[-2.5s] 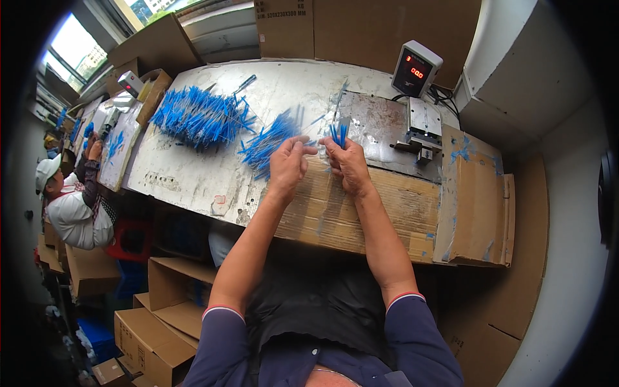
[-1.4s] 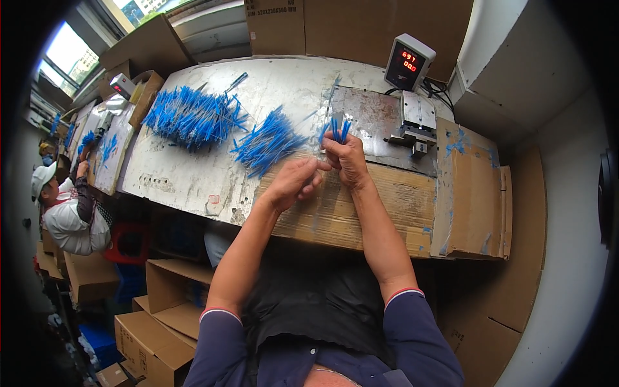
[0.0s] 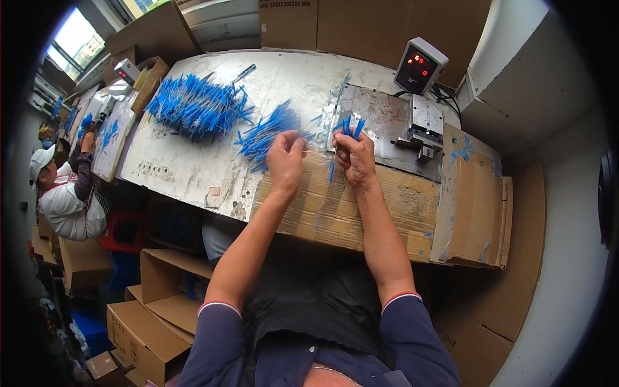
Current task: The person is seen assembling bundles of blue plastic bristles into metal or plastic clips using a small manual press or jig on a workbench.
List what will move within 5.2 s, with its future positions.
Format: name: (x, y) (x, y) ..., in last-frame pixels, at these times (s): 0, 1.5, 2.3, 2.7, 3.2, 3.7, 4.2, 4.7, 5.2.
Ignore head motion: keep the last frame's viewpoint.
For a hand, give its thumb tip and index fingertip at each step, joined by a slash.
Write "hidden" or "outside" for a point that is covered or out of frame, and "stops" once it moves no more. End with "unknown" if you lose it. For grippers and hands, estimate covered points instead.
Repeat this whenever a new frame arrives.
bundle of blue-tipped plastic bristles: (350, 132) (323, 135) (364, 128) (336, 135) (335, 134) (321, 135) (318, 132) (322, 132) (310, 134)
left hand: (304, 137)/(300, 134) (307, 124)/(310, 124) (284, 163)/(280, 150) (275, 168)/(267, 149) (276, 158)/(276, 148) (267, 154)/(268, 148) (254, 160)/(255, 161) (256, 161)/(261, 162) (274, 154)/(279, 157)
right hand: (337, 135)/(337, 134) (321, 138)/(318, 133) (352, 124)/(347, 128) (323, 136)/(322, 138) (326, 138)/(325, 138) (311, 139)/(305, 130) (309, 139)/(304, 129) (305, 140)/(305, 133) (291, 142)/(291, 135)

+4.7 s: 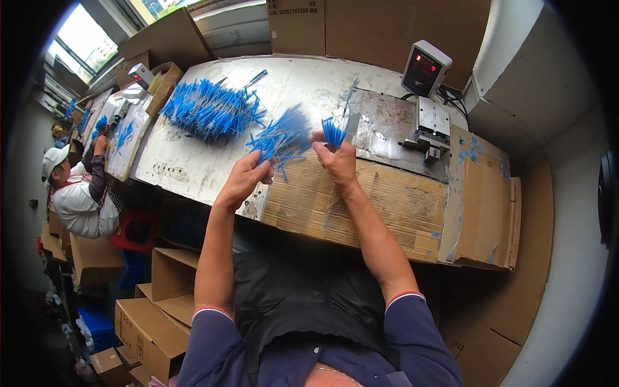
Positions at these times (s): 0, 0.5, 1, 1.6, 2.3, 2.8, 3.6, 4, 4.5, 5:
bundle of blue-tipped plastic bristles: (333, 134) (321, 136) (342, 131) (343, 131) (333, 134) (342, 132) (357, 129) (361, 131) (376, 134) (366, 131)
small bunch of blue-tipped plastic bristles: (272, 150) (281, 147) (272, 144) (308, 140) (303, 129) (300, 138) (318, 143) (321, 145) (315, 143) (315, 143)
left hand: (269, 162)/(274, 163) (286, 156)/(291, 158) (278, 155)/(282, 161) (309, 150)/(316, 144) (310, 131)/(321, 132) (306, 142)/(311, 143) (313, 152)/(315, 142) (312, 159)/(316, 146) (287, 153)/(292, 150) (298, 147)/(302, 146)
right hand: (316, 142)/(316, 136) (303, 144)/(302, 138) (327, 135)/(324, 132) (329, 135)/(324, 135) (319, 137)/(311, 132) (331, 135)/(329, 130) (339, 131)/(338, 131) (345, 129)/(344, 130) (363, 127)/(360, 128) (351, 128)/(349, 129)

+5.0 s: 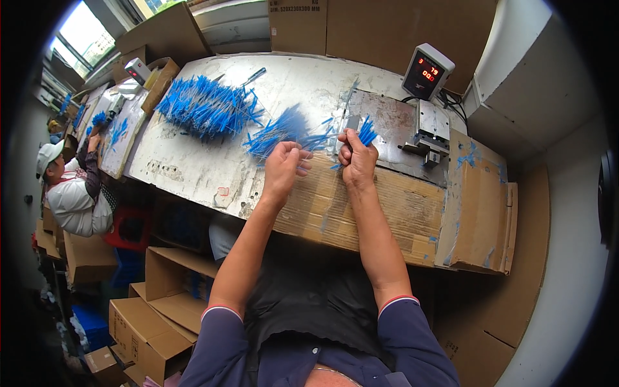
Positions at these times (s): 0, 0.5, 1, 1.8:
bundle of blue-tipped plastic bristles: (366, 134) (364, 134) (356, 134) (338, 140)
left hand: (296, 147)/(300, 147) (313, 155)/(318, 156) (295, 143)/(299, 143) (298, 122)/(299, 122)
right hand: (351, 130)/(348, 130) (348, 131)/(346, 131) (340, 133)/(338, 132) (321, 141)/(322, 140)

